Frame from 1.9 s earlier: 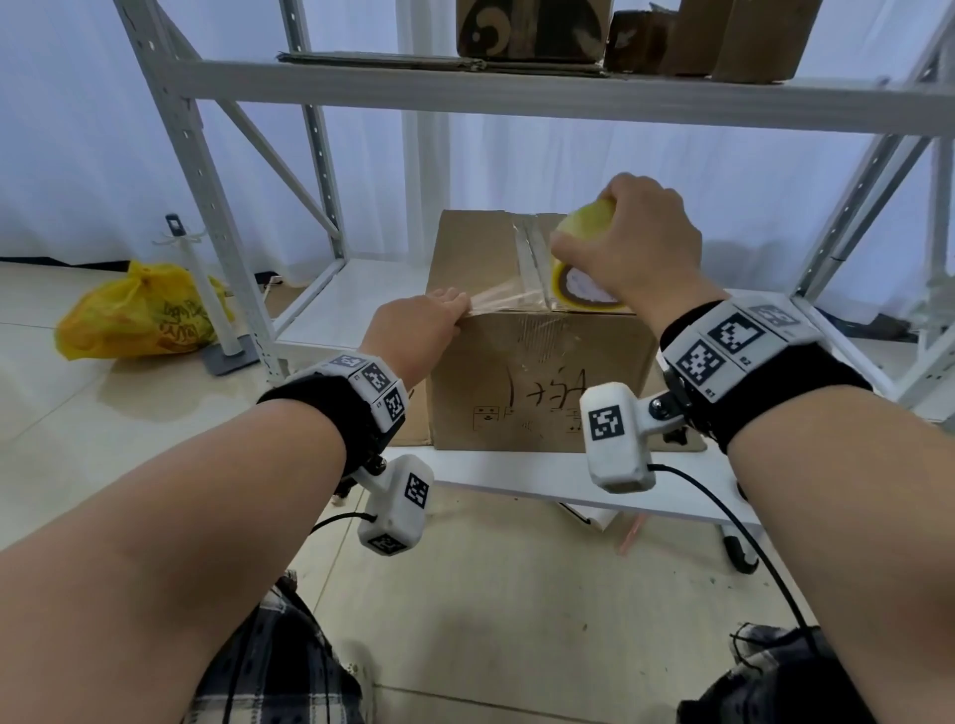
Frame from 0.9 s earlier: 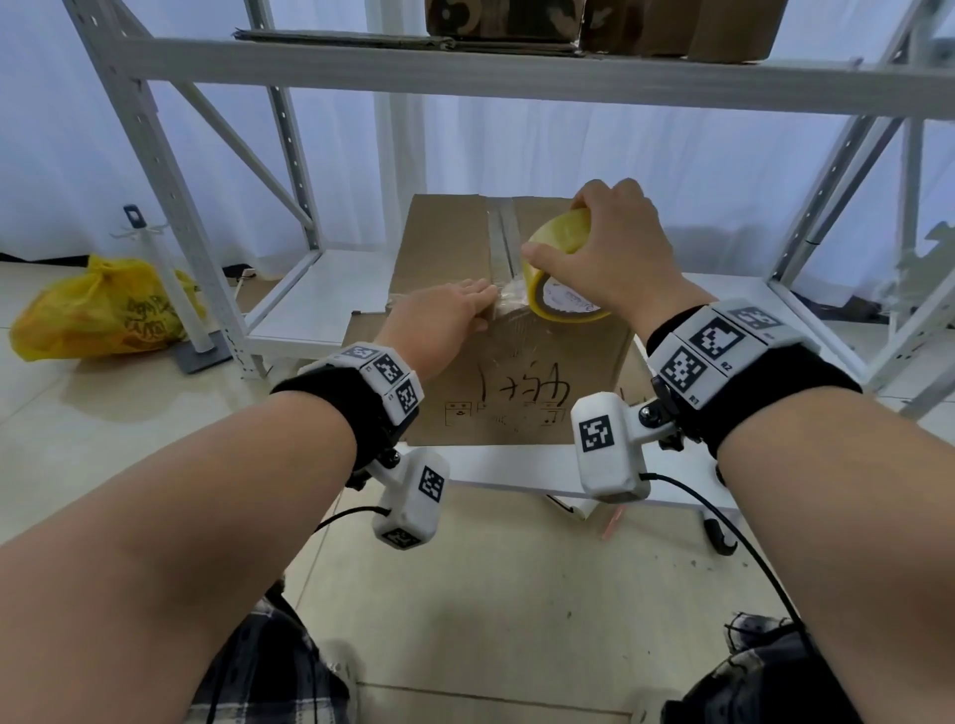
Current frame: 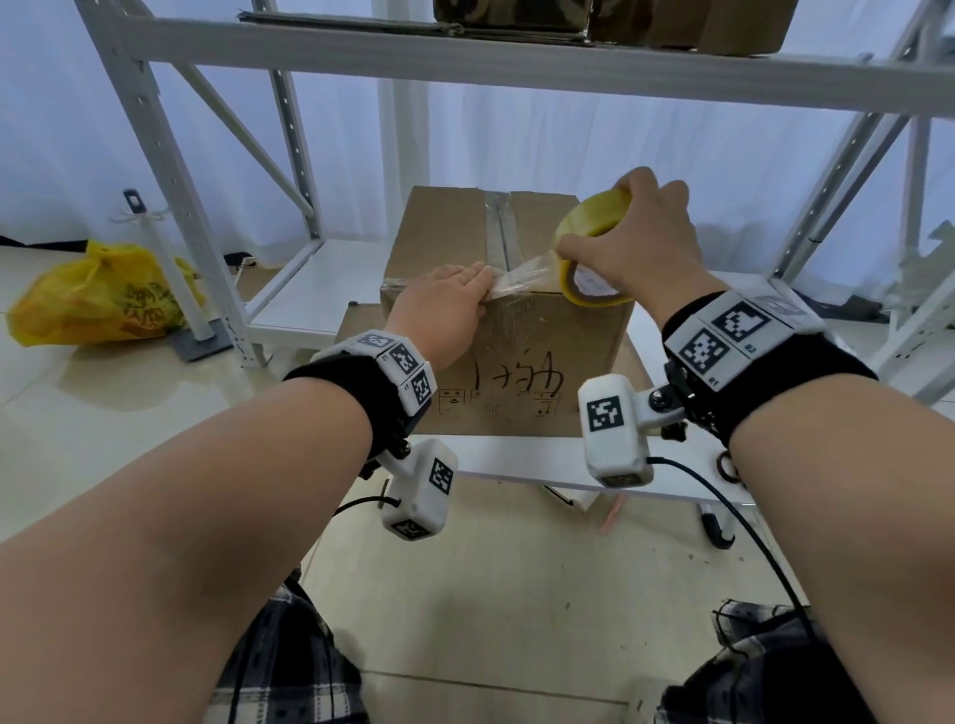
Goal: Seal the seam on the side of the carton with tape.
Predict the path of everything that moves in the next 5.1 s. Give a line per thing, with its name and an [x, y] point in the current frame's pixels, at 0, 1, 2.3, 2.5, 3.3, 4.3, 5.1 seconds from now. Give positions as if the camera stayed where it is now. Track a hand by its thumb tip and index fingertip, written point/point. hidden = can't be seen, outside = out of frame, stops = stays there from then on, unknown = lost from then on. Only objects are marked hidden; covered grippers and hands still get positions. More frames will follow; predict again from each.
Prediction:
yellowish roll of clear tape: [600, 249] [594, 246] [592, 215] [605, 247] [589, 253] [615, 254] [619, 251]
left hand: [481, 296]/[491, 257] [469, 310]/[470, 270] [498, 298]/[509, 286] [507, 297]/[514, 291] [495, 300]/[522, 279] [549, 321]/[556, 274] [514, 329]/[493, 265]
right hand: [557, 241]/[614, 194] [556, 221]/[615, 184] [558, 209]/[609, 150] [568, 244]/[617, 191] [560, 210]/[630, 192] [577, 243]/[636, 196] [580, 224]/[653, 190]

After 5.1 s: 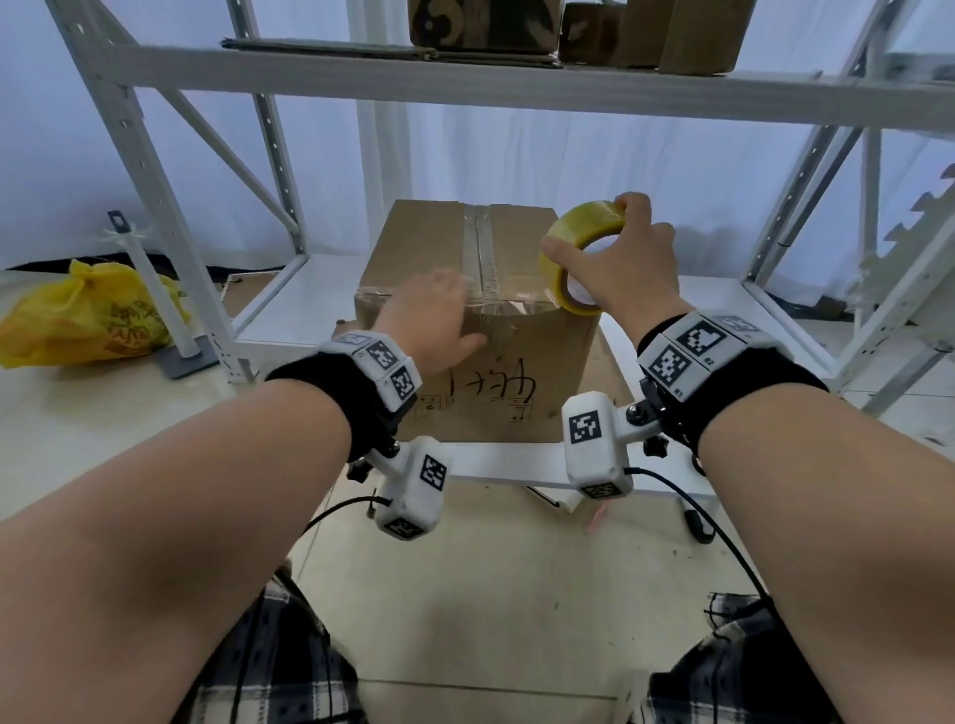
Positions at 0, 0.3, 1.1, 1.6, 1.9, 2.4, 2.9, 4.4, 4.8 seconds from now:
yellowish roll of clear tape: [586, 258] [602, 258] [623, 259] [621, 263] [615, 262] [623, 261] [652, 265] [625, 360] [623, 361]
left hand: [491, 334]/[470, 274] [534, 331]/[535, 271] [556, 342]/[552, 277] [527, 329]/[521, 283] [495, 324]/[472, 280] [554, 333]/[557, 277] [552, 335]/[557, 285] [585, 338]/[587, 273] [587, 338]/[598, 277]
right hand: [548, 234]/[616, 202] [568, 232]/[652, 216] [583, 266]/[656, 215] [582, 270]/[658, 217] [579, 240]/[647, 215] [582, 234]/[657, 241] [609, 260]/[688, 239] [599, 325]/[643, 332] [628, 308]/[629, 344]

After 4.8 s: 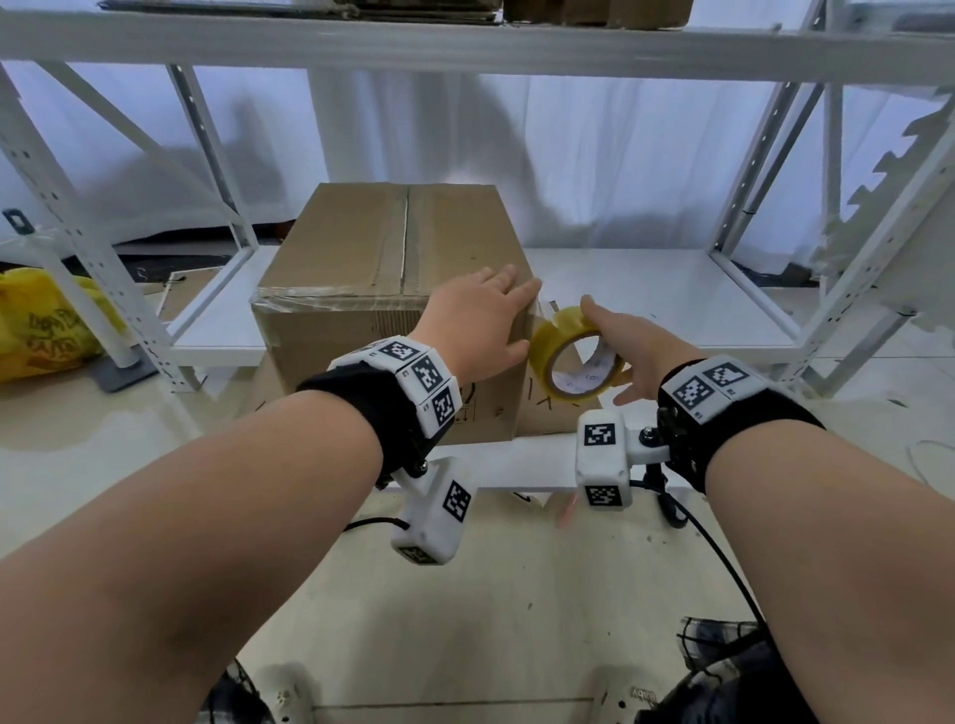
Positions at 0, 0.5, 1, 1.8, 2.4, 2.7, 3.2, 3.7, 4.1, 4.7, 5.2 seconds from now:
yellowish roll of clear tape: [577, 355] [575, 367] [570, 363] [554, 357] [537, 350] stops
left hand: [536, 332]/[545, 263] [535, 340]/[545, 268] [532, 334]/[539, 262] [295, 325]/[312, 278] [307, 327]/[312, 284] [311, 287]/[317, 287] [318, 309]/[328, 282] [318, 293]/[328, 281] [331, 307]/[325, 288] [383, 289]/[392, 267] [390, 303]/[395, 265]
right hand: [581, 295]/[586, 334] [565, 307]/[580, 340] [557, 310]/[567, 316] [466, 311]/[476, 310] [348, 314]/[335, 296] [344, 313]/[347, 314] [324, 280]/[343, 279] [329, 305]/[353, 275] [357, 314]/[368, 269] [395, 331]/[397, 265] [422, 309]/[420, 263]

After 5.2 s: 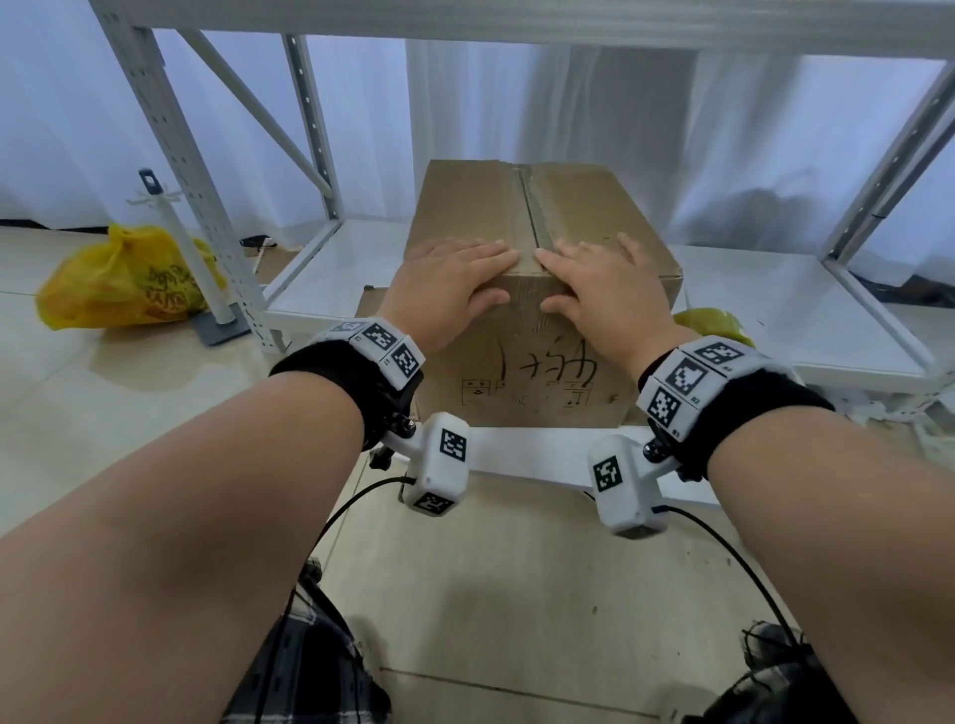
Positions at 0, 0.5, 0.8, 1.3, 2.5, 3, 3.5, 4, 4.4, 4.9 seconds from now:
brown cardboard carton: [537, 293] [537, 293] [537, 293] [537, 293] [537, 293] [537, 293] [537, 293] [537, 293] [541, 272] [548, 276]
yellowish roll of clear tape: [710, 340] [710, 340] [710, 340] [710, 340] [733, 369] [709, 376] [680, 395] [641, 409] [663, 392] [657, 390]
black-handled scissors: hidden hidden hidden hidden hidden hidden hidden [820, 426] [816, 438] [811, 450]
left hand: [508, 287]/[515, 247] [535, 272]/[509, 266] [564, 274]/[550, 269] [554, 277]/[535, 271] [669, 286]/[670, 256] [668, 286]/[678, 267] [670, 284]/[681, 270] [653, 286]/[669, 267] [676, 263]/[661, 256] [691, 327]/[655, 260]
right hand: [539, 295]/[538, 248] [543, 281]/[537, 248] [577, 275]/[565, 245] [596, 271]/[603, 216] [761, 339]/[710, 297] [748, 345]/[690, 300] [688, 362]/[669, 317] [669, 373]/[652, 366] [653, 364]/[674, 323] [795, 465]/[826, 406]

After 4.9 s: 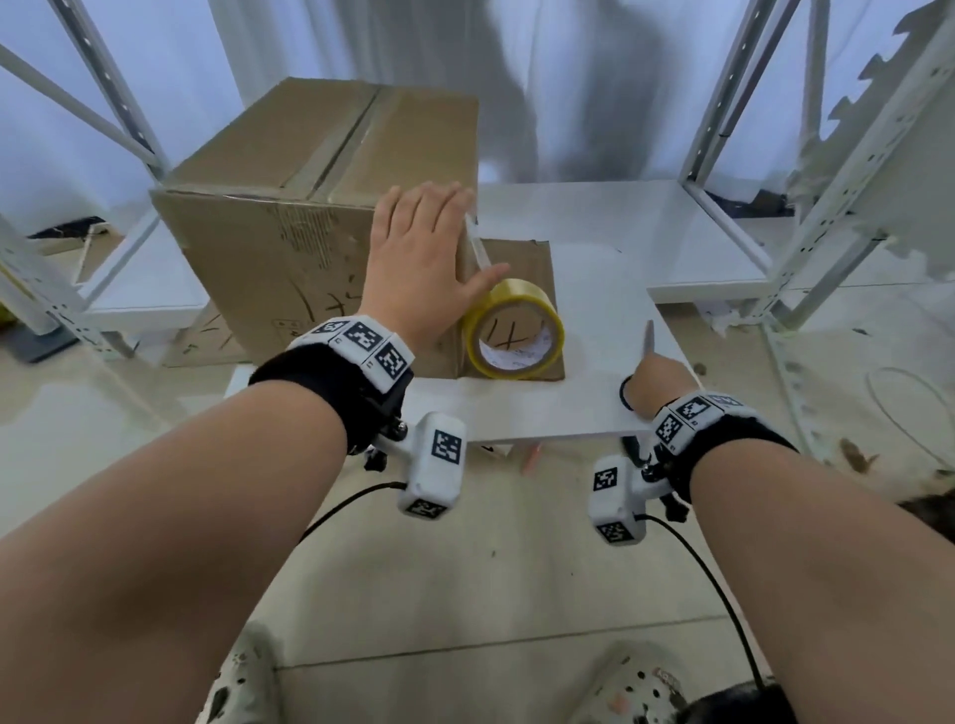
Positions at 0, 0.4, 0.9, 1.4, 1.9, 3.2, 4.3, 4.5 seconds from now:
brown cardboard carton: [331, 224] [335, 227] [332, 225] [361, 216] [426, 210] [435, 225] stops
yellowish roll of clear tape: [513, 330] [513, 330] [513, 330] [513, 330] [513, 330] [513, 330] [429, 357] [422, 363]
black-handled scissors: [646, 367] [608, 350] [505, 201] [476, 164] [458, 136] [408, 142] [499, 314] [477, 311]
left hand: [504, 263]/[462, 194] [487, 294]/[462, 194] [463, 262]/[418, 188] [443, 263]/[412, 211] [389, 238]/[395, 208] [409, 245]/[398, 189] [397, 311]/[402, 315] [389, 311]/[393, 317]
right hand: [640, 384]/[662, 323] [606, 349]/[623, 349] [509, 243]/[514, 221] [488, 220]/[498, 192] [477, 196]/[479, 153] [432, 202]/[435, 163] [503, 344]/[510, 313] [485, 338]/[484, 310]

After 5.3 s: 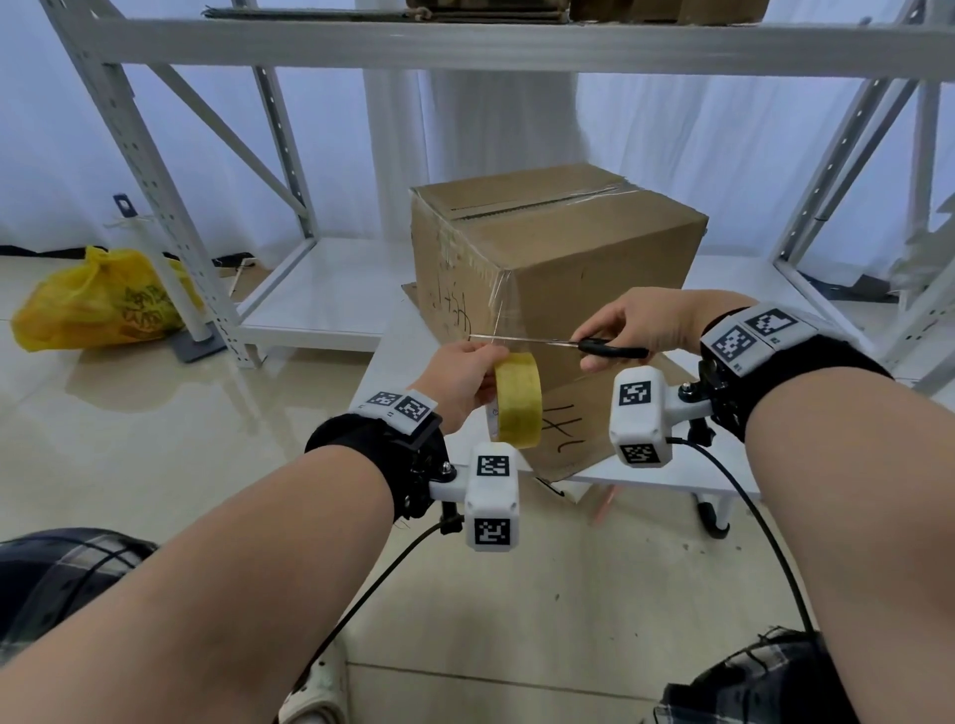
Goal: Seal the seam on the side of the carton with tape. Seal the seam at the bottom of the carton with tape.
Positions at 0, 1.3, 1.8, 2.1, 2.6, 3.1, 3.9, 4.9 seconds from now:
brown cardboard carton: [549, 287] [549, 287] [549, 287] [549, 287] [549, 287] [549, 287] [543, 284] [429, 292]
yellowish roll of clear tape: [515, 399] [502, 440] [571, 425] [679, 388] [730, 351] [720, 345] hidden [689, 315]
black-handled scissors: [570, 345] [581, 367] [726, 417] [769, 441] [752, 449] [754, 451] hidden hidden
left hand: [506, 352]/[507, 355] [496, 393]/[500, 400] [582, 383]/[577, 378] [672, 388]/[683, 366] [705, 362]/[737, 366] [697, 362]/[728, 333] [518, 268]/[542, 236] [466, 296]/[491, 261]
right hand: [577, 369]/[566, 349] [582, 391]/[577, 374] [692, 428]/[740, 444] [764, 455]/[786, 462] [736, 446]/[772, 453] [744, 429]/[764, 440] [582, 276]/[577, 249] [529, 240]/[513, 241]

